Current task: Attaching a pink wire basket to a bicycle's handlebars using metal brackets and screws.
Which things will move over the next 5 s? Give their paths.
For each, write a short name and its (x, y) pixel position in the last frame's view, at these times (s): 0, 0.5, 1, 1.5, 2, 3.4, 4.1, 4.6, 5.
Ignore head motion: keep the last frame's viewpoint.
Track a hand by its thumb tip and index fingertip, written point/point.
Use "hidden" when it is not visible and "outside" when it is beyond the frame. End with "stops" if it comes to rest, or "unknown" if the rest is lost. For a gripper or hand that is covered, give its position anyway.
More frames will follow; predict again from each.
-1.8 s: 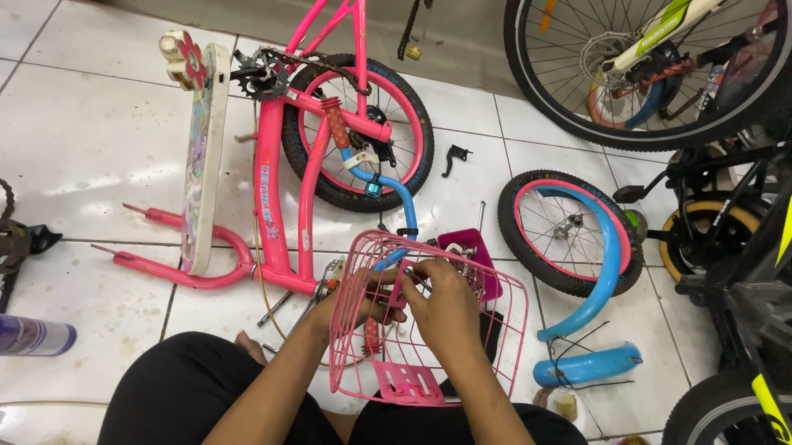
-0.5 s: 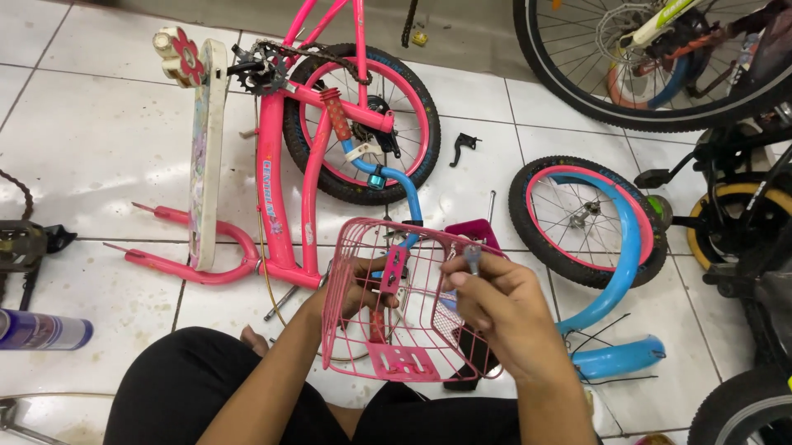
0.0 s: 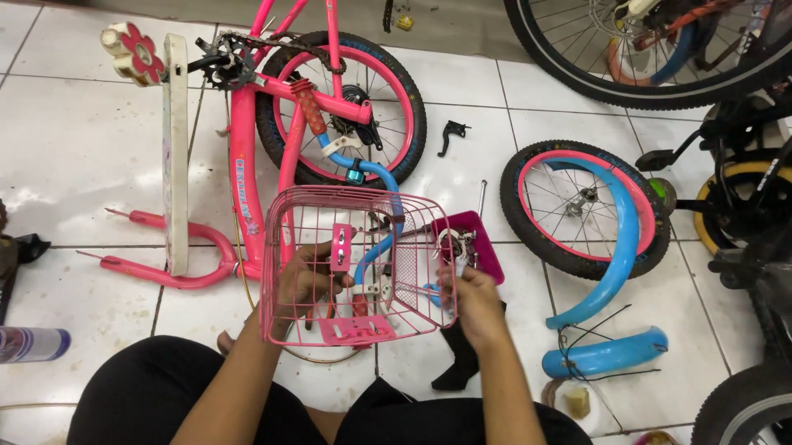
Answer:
pink wire basket: (359, 266) (365, 283) (367, 283) (365, 279) (382, 288) (379, 304) (375, 299) (391, 295) (406, 291)
left hand: (336, 294)/(348, 249) (341, 298)/(354, 251) (340, 300)/(353, 253) (337, 299)/(348, 251) (336, 304)/(358, 257) (337, 253)/(353, 251) (343, 267)/(348, 261) (335, 260)/(341, 266) (353, 263)/(355, 264)
right hand: (442, 276)/(440, 273) (406, 284)/(406, 286) (413, 276)/(409, 272) (430, 276)/(425, 273) (461, 267)/(461, 267) (356, 270)/(361, 269) (439, 253)/(387, 274) (418, 286)/(412, 276) (446, 282)/(441, 278)

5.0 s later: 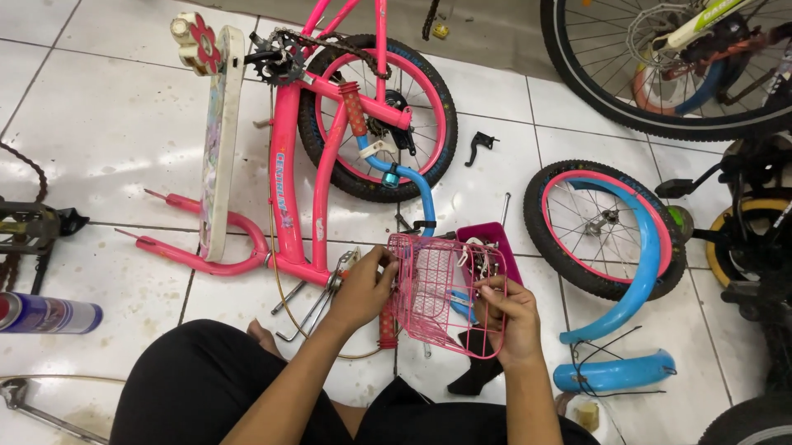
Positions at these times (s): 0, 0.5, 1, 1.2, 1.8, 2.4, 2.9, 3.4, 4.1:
pink wire basket: (445, 294) (459, 306) (434, 269) (424, 261) (406, 254) (408, 251) (401, 252) stops
small metal screw: hidden hidden hidden hidden hidden hidden hidden (416, 300) (416, 332)
left hand: (394, 263)/(394, 264) (420, 269)/(418, 267) (399, 255)/(406, 226) (394, 242)/(400, 222) (391, 246)/(396, 233) (398, 238)/(401, 231) (388, 230)/(392, 228) (411, 302)/(412, 305) (405, 347)/(403, 332)
right hand: (485, 289)/(479, 285) (515, 304)/(505, 308) (500, 287)/(486, 291) (478, 279)/(468, 287) (480, 280)/(471, 287) (417, 247)/(439, 231) (420, 243)/(432, 243) (423, 307)/(417, 306) (435, 332)/(426, 324)

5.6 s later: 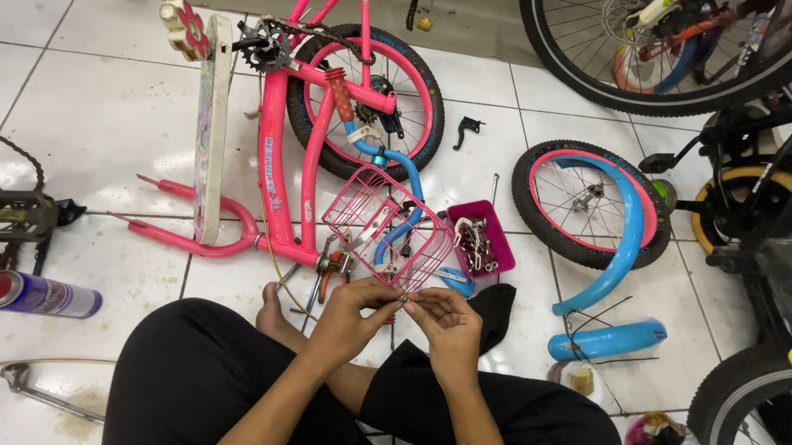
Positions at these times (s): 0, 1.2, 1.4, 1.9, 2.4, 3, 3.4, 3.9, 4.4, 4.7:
small metal screw: (403, 298) (403, 297) (404, 296) (403, 296) (404, 294) (404, 293) (405, 294) (411, 295) (463, 275) hidden
left hand: (399, 309)/(405, 296) (395, 304)/(404, 295) (392, 305)/(403, 296) (395, 303)/(403, 295) (395, 302)/(403, 297) (393, 302)/(401, 295) (394, 301)/(402, 295) (400, 300)/(408, 294) (454, 300)/(460, 276) (461, 315)/(461, 303)
right hand: (408, 309)/(420, 294) (403, 309)/(409, 297) (406, 307)/(410, 294) (410, 298)/(402, 297) (408, 298)/(399, 299) (412, 296)/(400, 302) (412, 297)/(402, 295) (416, 293)/(405, 300) (464, 280)/(463, 277) (457, 299)/(452, 292)

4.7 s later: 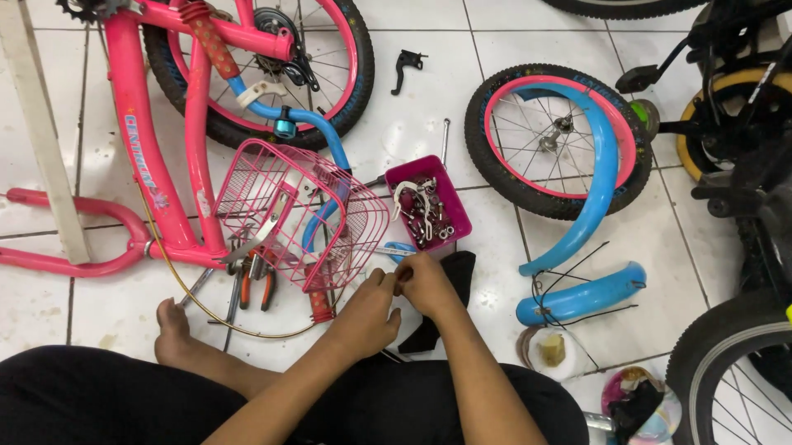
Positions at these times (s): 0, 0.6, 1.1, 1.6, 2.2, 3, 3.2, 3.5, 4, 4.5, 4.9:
pink wire basket: (301, 214) (301, 214) (301, 214) (303, 228) (295, 213) (285, 216) (311, 230) (316, 233) (323, 241) (357, 267) (359, 275)
small silver wrench: hidden hidden (358, 309) (358, 309) (358, 309) (358, 309) (364, 302) (380, 284) (418, 239) (311, 296) (308, 283)
left hand: (397, 310)/(397, 294) (386, 313)/(388, 285) (262, 242)/(258, 218) (246, 261)/(244, 250) (218, 229)/(234, 247) (221, 259)/(235, 214) (231, 273)/(248, 225) (232, 276)/(258, 228) (230, 284)/(269, 222) (269, 288)/(301, 240) (281, 304)/(307, 240)
right hand: (399, 286)/(394, 278) (396, 271)/(391, 253) (383, 214)/(394, 223) (377, 230)/(373, 246) (349, 266)/(371, 282) (372, 289)/(375, 284) (370, 289)/(373, 284) (372, 293)/(374, 291) (429, 261)/(429, 244) (326, 297)/(324, 297) (324, 289)/(324, 292)

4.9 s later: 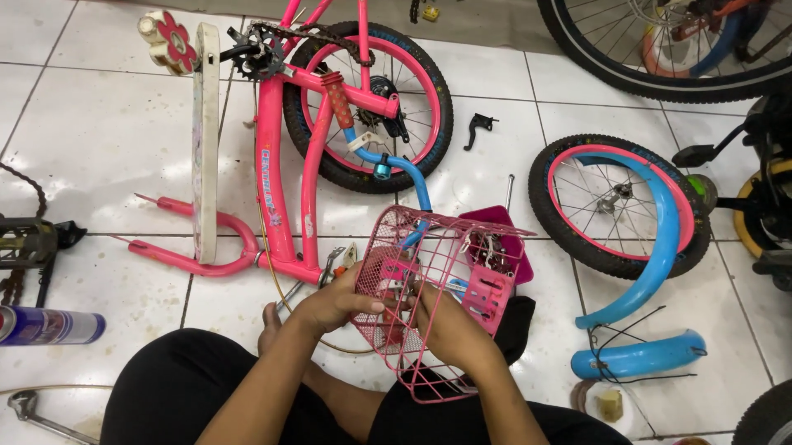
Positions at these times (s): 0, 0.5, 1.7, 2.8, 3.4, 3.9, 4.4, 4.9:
pink wire basket: (439, 299) (440, 298) (438, 289) (435, 305) (438, 310) (431, 317) stops
small silver wrench: (412, 297) (415, 286) (408, 275) (421, 271) (421, 277) (418, 277) (419, 282) (420, 287)
left hand: (380, 313)/(400, 262) (377, 318)/(388, 263) (381, 289)/(388, 240) (369, 291)/(384, 242) (356, 291)/(380, 242) (345, 288)/(370, 246) (365, 300)/(382, 262) (364, 292)/(380, 254)
right hand: (415, 306)/(412, 309) (411, 287)/(411, 289) (424, 281)/(416, 275) (434, 274)/(422, 275) (431, 279)/(425, 276) (439, 282)/(418, 280) (413, 284)/(408, 291) (434, 287)/(422, 278)

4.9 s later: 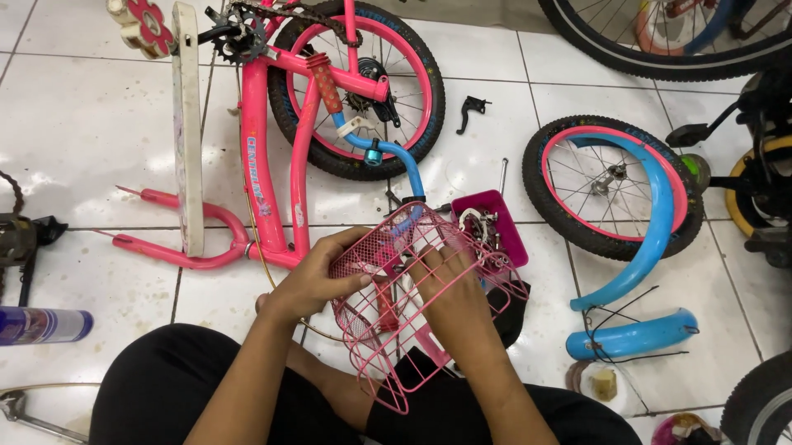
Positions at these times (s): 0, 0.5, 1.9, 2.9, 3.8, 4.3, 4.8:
pink wire basket: (424, 300) (428, 295) (429, 286) stops
small silver wrench: (414, 274) (416, 279) (418, 270) (423, 268) stops
left hand: (357, 280)/(373, 241) (371, 282)/(381, 238) (385, 293)/(388, 240) stops
right hand: (429, 274)/(416, 265) (387, 274)/(401, 271) (397, 271)/(400, 264) (403, 265)/(405, 261) (408, 262)/(409, 267) (403, 263)/(404, 265) (422, 270)/(421, 271)

